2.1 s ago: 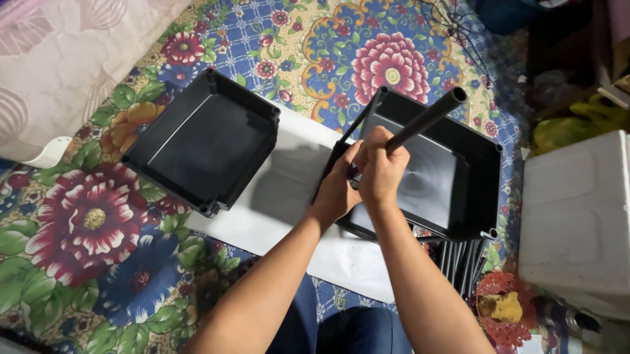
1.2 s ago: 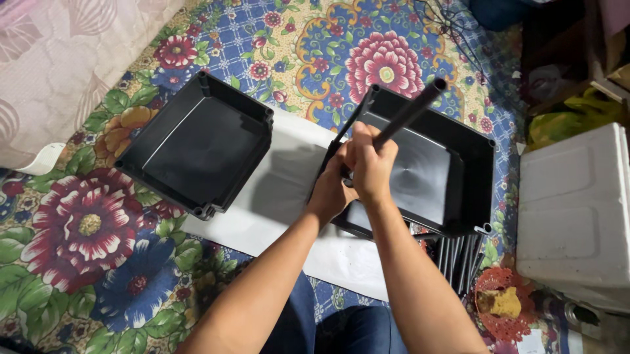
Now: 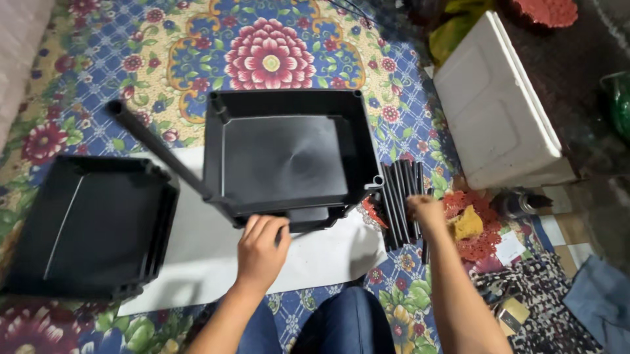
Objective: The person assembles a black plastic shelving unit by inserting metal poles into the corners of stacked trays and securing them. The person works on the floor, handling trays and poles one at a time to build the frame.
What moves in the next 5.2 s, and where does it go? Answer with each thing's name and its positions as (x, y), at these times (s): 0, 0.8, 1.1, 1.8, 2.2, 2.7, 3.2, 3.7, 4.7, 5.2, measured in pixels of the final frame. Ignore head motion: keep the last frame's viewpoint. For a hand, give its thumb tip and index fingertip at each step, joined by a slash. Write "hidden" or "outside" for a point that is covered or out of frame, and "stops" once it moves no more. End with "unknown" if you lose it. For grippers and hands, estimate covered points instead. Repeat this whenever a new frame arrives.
black plastic tray shelving unit: (290, 157) (286, 162) (286, 165) (283, 169) stops
black metal pole: hidden hidden hidden (447, 172) (425, 153) (400, 155) (390, 151) (402, 153) (400, 153) (397, 152)
left hand: (284, 229)/(284, 223) (334, 213)/(317, 185) (333, 213)/(318, 187) (336, 216)/(319, 189) (369, 213)/(356, 196) (367, 210)/(359, 201) stops
right hand: (409, 197)/(407, 199) (397, 216)/(403, 215) (400, 220)/(403, 218) (433, 184)/(429, 187) (420, 134)/(405, 150) (391, 146)/(384, 166) (391, 152)/(385, 173) (373, 156)/(382, 170) (381, 160)/(392, 175) (382, 153)/(381, 178)

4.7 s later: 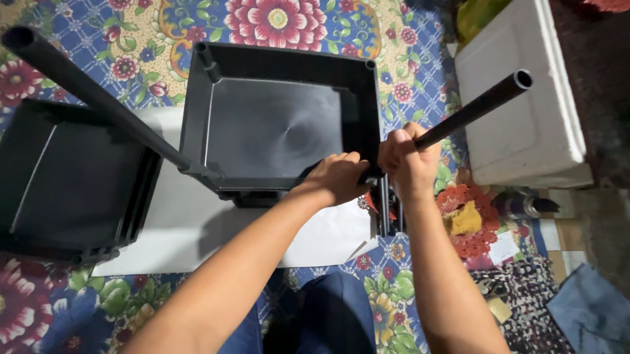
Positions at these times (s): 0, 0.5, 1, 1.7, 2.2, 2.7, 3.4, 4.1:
black plastic tray shelving unit: (282, 122) (280, 124) (283, 125) (289, 119) (293, 117) (291, 123) (288, 130) (291, 136)
black metal pole: (443, 128) (437, 126) (447, 125) (458, 119) stops
black metal pole: hidden hidden hidden hidden (405, 180) (484, 12) (439, 4) (420, 6)
left hand: (372, 187)/(362, 175) (369, 188)/(363, 174) (371, 183)/(364, 174) (367, 183)/(358, 172) (367, 194)/(357, 173) (344, 88)/(343, 71) (365, 71)/(364, 61) (359, 66)/(368, 68)
right hand: (400, 133)/(408, 152) (402, 125)/(394, 153) (421, 132)/(408, 140) (379, 200)/(393, 198) (400, 186)/(404, 188) (474, 18)/(462, 14) outside/(411, 23) (389, 18)/(387, 31)

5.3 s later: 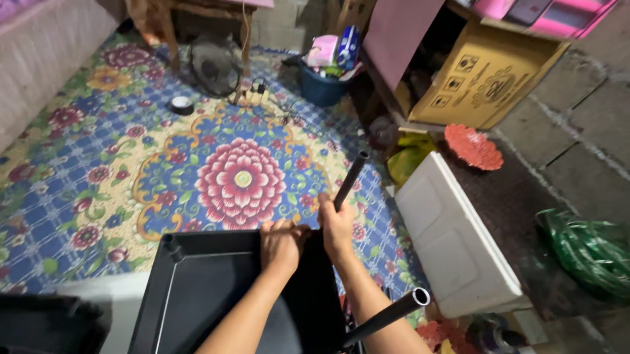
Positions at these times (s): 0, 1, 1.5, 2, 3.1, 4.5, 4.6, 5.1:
black plastic tray shelving unit: (241, 297) (238, 307) (236, 308) (239, 314) (251, 309) (256, 331) (254, 330) (268, 320)
black metal pole: (344, 192) (335, 197) (329, 195) (354, 221) stops
black metal pole: hidden hidden hidden hidden (355, 337) (282, 211) (261, 195) (228, 184)
left hand: (309, 232)/(307, 233) (305, 236)/(304, 230) (305, 237)/(303, 232) (301, 244)/(303, 234) outside (171, 284)/(173, 281) (193, 270)/(181, 268) (211, 280)/(203, 251)
right hand: (322, 197)/(324, 208) (318, 197)/(322, 210) (314, 202)/(326, 216) (354, 232)/(346, 221) outside (235, 254)/(241, 255) (219, 234)/(234, 233) (200, 227)/(214, 218)

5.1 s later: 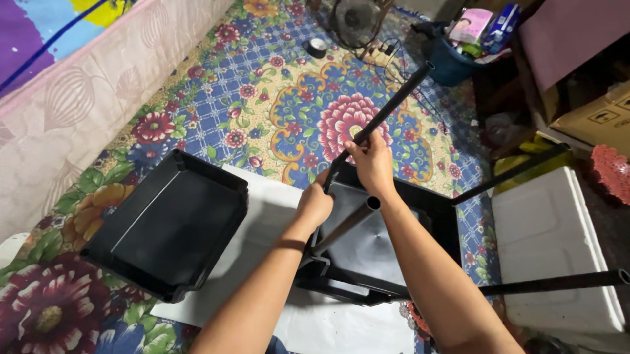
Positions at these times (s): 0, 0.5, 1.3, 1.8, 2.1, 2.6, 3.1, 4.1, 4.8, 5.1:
black plastic tray shelving unit: (379, 236) (381, 234) (385, 237) (385, 231) (387, 227) (388, 225) (392, 230) (391, 227) (393, 223) (386, 229)
black metal pole: (380, 116) (373, 118) (364, 121) (369, 120) (369, 116) (370, 120) (368, 117) (361, 120) (360, 117) (349, 130)
left hand: (330, 196)/(327, 173) (330, 195)/(328, 188) (324, 199)/(331, 175) (324, 200)/(328, 172) (325, 196)/(330, 167) (328, 200)/(331, 169) (325, 199)/(325, 191) (324, 197)/(328, 173) (321, 198)/(327, 173) (326, 197)/(327, 181)
right hand: (347, 146)/(358, 142) (344, 149)/(353, 141) (350, 122)/(350, 126) (357, 119)/(353, 135) (351, 121)/(357, 130) (366, 117)/(355, 130) (367, 117)/(355, 133) (339, 123)/(348, 139) (335, 125)/(341, 141) (335, 147)/(339, 146)

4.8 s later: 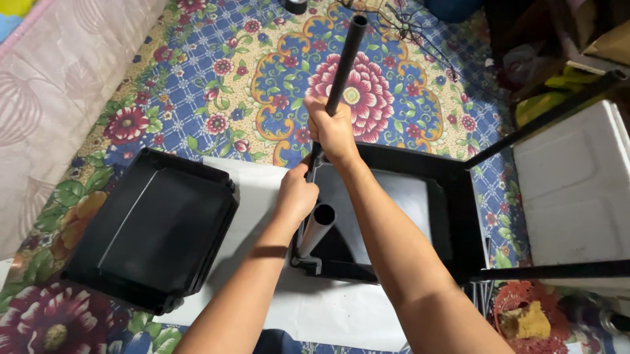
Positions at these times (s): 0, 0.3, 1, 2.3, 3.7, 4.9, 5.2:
black plastic tray shelving unit: (390, 214) (381, 218) (378, 224) (375, 230) outside outside outside
black metal pole: (314, 234) (314, 234) (302, 238) (302, 247) outside hidden hidden
black metal pole: (559, 271) (559, 271) (559, 271) (559, 271) hidden outside outside
black metal pole: (543, 120) (543, 120) (543, 120) (543, 120) outside outside outside
black metal pole: (338, 87) (326, 105) (334, 74) (325, 95) (475, 169) outside outside
left hand: (307, 189)/(312, 158) (313, 186)/(314, 166) (305, 245)/(300, 202) (308, 227)/(315, 215) (307, 231)/(313, 193) outside outside
right hand: (308, 101)/(318, 121) (312, 129)/(317, 126) (285, 217)/(292, 207) (293, 248)/(295, 233) outside outside outside

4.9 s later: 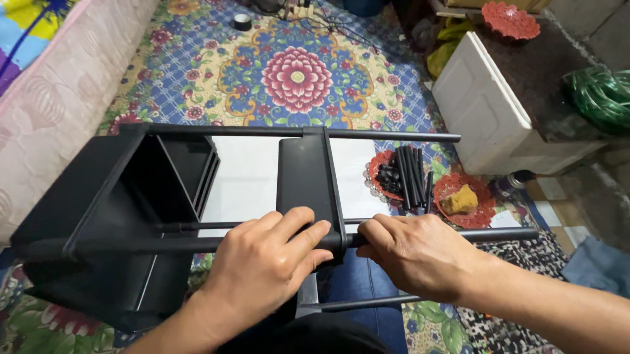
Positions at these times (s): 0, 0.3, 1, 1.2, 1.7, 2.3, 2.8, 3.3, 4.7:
black plastic tray shelving unit: (256, 211) (258, 214) (258, 213) (257, 212) (266, 217) (254, 218) (273, 227) (281, 254) (280, 255)
black metal pole: (443, 236) (446, 242) (442, 242) (442, 240) (442, 246) (439, 266) (402, 297) (419, 325) (420, 329)
black metal pole: (372, 302) (366, 304) (366, 300) (370, 300) (377, 309) (374, 307) (357, 201) hidden hidden
black metal pole: (369, 220) (374, 220) (372, 218) (373, 219) (365, 226) (362, 215) (365, 125) (361, 158) (361, 163)
black metal pole: (394, 136) (397, 138) (394, 138) (393, 138) (395, 141) (392, 133) (425, 170) (423, 213) (420, 215)
left hand: (326, 261)/(323, 229) (325, 268)/(325, 234) (324, 264)/(322, 232) (322, 265)/(320, 232) (308, 245)/(293, 213) (291, 138)/(279, 144) (302, 202)/(302, 168) (313, 242)/(307, 211) (314, 246)/(307, 215)
right hand: (363, 256)/(377, 242) (359, 263)/(380, 250) (356, 261)/(372, 248) (358, 259)/(376, 245) (352, 271)/(366, 249) (353, 289)/(354, 267) (384, 229)/(384, 208) (352, 234)/(363, 220) (351, 229)/(370, 221)

